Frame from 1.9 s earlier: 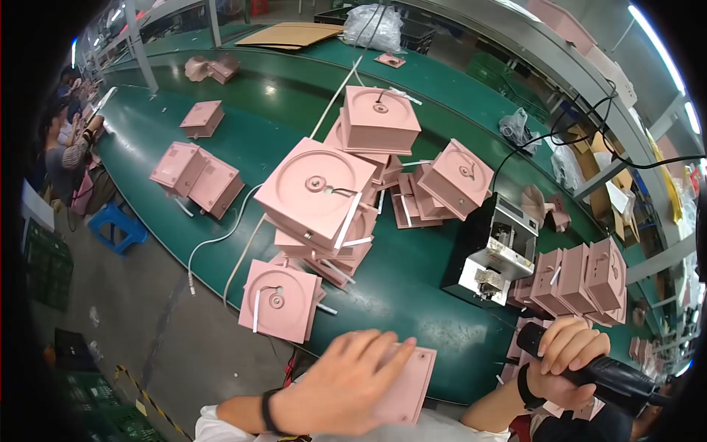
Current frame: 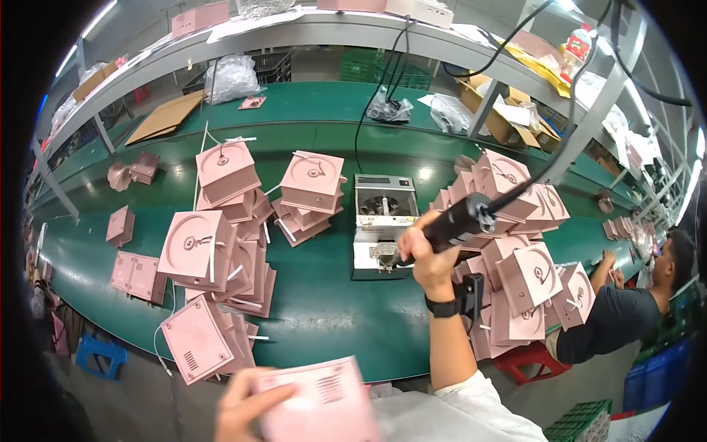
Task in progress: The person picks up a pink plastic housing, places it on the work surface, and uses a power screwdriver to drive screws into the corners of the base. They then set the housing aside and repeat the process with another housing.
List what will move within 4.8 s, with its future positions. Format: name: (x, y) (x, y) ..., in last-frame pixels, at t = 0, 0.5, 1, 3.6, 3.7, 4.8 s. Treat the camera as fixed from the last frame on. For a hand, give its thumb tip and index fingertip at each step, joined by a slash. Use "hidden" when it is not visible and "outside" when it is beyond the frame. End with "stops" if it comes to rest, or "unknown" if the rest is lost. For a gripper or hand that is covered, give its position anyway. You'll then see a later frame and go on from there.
black power screwdriver: (447, 230) (430, 219) (479, 247) (474, 221) (474, 229) (428, 262)
pink plastic housing: (315, 407) (359, 336) (356, 332) stops
left hand: outside/(260, 395) (359, 371)/(345, 326) (356, 368)/(347, 320) (358, 369)/(354, 322) stops
right hand: (407, 230)/(416, 234) (391, 234)/(402, 239) (434, 223)/(438, 221) (470, 231)/(459, 218) (469, 232)/(457, 221) (385, 279)/(393, 277)

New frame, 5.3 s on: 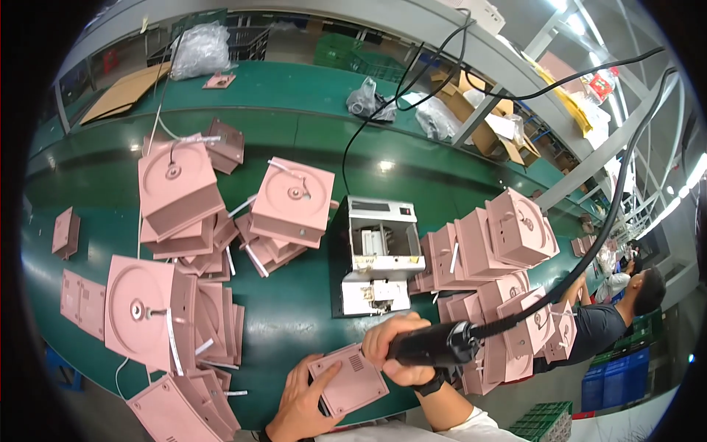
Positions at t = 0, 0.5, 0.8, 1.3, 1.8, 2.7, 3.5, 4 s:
black power screwdriver: (429, 346) (424, 356) (420, 353) (411, 354) (493, 307) (452, 297) (412, 340) (434, 341)
pink plastic housing: (348, 380) (347, 379) (349, 378) (352, 376) (354, 374) stops
right hand: (379, 369)/(383, 356) (379, 376)/(384, 360) (373, 377)/(381, 360) (374, 381)/(381, 361) (442, 325)/(439, 313) (411, 312)/(411, 307) (349, 368)/(359, 353) (385, 375)/(381, 353)

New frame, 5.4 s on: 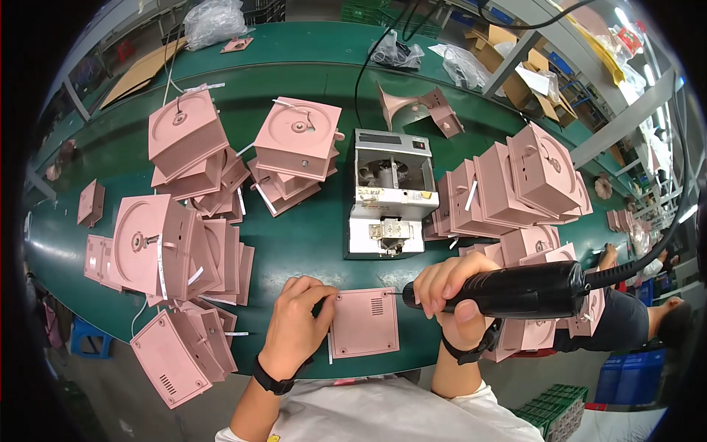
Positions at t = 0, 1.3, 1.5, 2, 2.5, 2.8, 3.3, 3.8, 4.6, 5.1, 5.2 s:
black power screwdriver: (503, 293) (507, 289) (504, 290) (499, 295) (484, 307) (472, 314) (419, 290) (380, 299) (423, 339) (475, 219) (473, 231)
left hand: (328, 301)/(334, 290) (332, 306)/(337, 300) (336, 305)/(338, 300) (333, 309)/(337, 301) (334, 306)/(339, 297) (334, 308)/(341, 298) (347, 322)/(338, 283) (357, 336)/(346, 280) (350, 331)/(343, 294) (336, 351)/(316, 323) (348, 354)/(335, 309)
right hand: (459, 307)/(453, 291) (463, 306)/(454, 290) (459, 308)/(451, 292) (443, 312)/(443, 300) (411, 330)/(421, 310) (414, 349)/(407, 312) (346, 314)/(359, 297) (324, 320)/(340, 304) (352, 357)/(367, 334) (417, 227)/(425, 233) (420, 240)/(427, 246)

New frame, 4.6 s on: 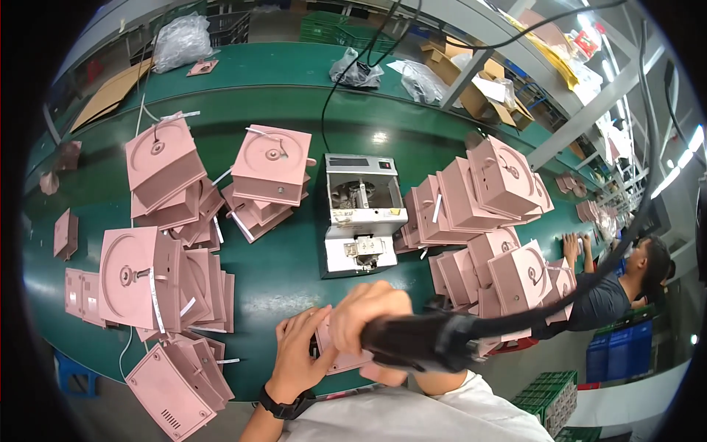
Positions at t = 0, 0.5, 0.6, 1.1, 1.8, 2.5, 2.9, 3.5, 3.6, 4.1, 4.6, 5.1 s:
black power screwdriver: (411, 340) (443, 228) (443, 239) (449, 299) (434, 315) (434, 302) (431, 313) (448, 238) (450, 239) (441, 308) (428, 304) (420, 315)
pink plastic housing: (342, 348) (336, 341) (337, 342) (347, 338) (353, 336) (352, 337) (349, 337) (336, 334) (339, 331) (339, 329) stops
left hand: (336, 345)/(324, 311) (326, 367)/(303, 342) (338, 368)/(320, 326) (361, 363)/(347, 310) (359, 363)/(349, 307) (359, 361)/(352, 308) (358, 362)/(348, 309) (360, 362)/(313, 319) (362, 356)/(321, 309) (364, 351)/(328, 301) (372, 345)/(333, 301) (372, 342)/(334, 298)
right hand: (349, 365)/(359, 343) (392, 241)/(399, 246) (396, 252)/(402, 257) (396, 323)/(399, 309) (398, 333)/(400, 317) (407, 329)/(402, 315) (399, 346)/(392, 325) (405, 245)/(403, 247) (410, 251)/(407, 254) (403, 337)/(397, 315) (411, 326)/(403, 310) (406, 343)/(402, 321)

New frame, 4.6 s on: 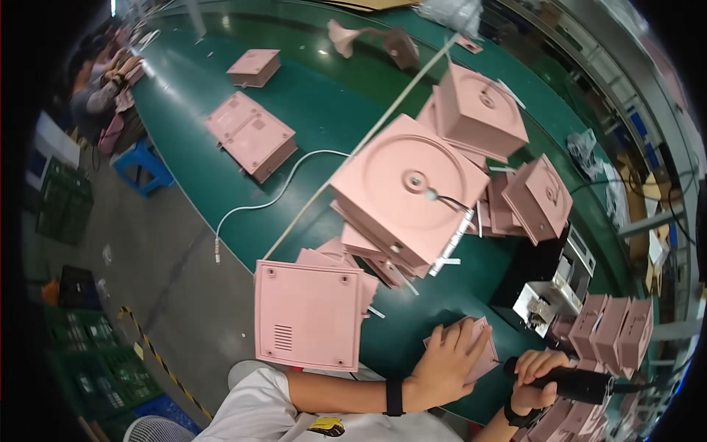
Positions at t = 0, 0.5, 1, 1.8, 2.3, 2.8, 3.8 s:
black power screwdriver: (566, 381) (561, 385) outside (544, 392) (544, 386) (542, 389) (541, 402)
pink plastic housing: (470, 349) (470, 345) (471, 348) (448, 309) (496, 306) (496, 306) hidden
pink plastic housing: (308, 315) (308, 315) (308, 315) (308, 315) (308, 315) (372, 375) (473, 269)
left hand: (473, 379)/(486, 327) (475, 376)/(488, 326) (469, 374)/(478, 326) (430, 334)/(455, 298) (376, 353)/(327, 313) (299, 395)/(355, 328) (457, 321)/(466, 317)
right hand: (551, 389)/(540, 373) (543, 398)/(537, 381) outside (517, 385)/(519, 384) (528, 381)/(523, 378) (530, 387)/(523, 383) (524, 398)/(520, 392)

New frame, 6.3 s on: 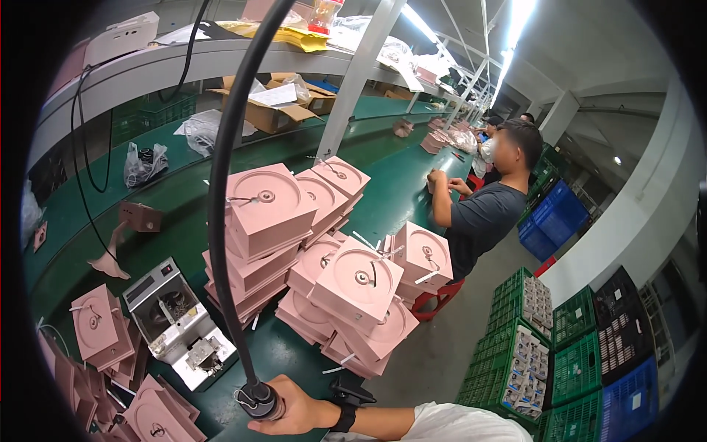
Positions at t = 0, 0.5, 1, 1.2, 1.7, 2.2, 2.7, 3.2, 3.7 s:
black power screwdriver: (260, 400) (260, 399) (282, 375) (326, 378) (333, 384) (216, 324) (259, 388) (254, 388) (280, 418)
pink plastic housing: hidden hidden outside outside (270, 424) (269, 429) stops
right hand: (252, 425)/(246, 407) (251, 424)/(251, 409) (259, 412)/(266, 400) (287, 407)/(295, 392) (295, 418)/(288, 389) (184, 356)/(198, 345) (243, 426)/(245, 404) (246, 429)/(247, 409) outside/(264, 434)

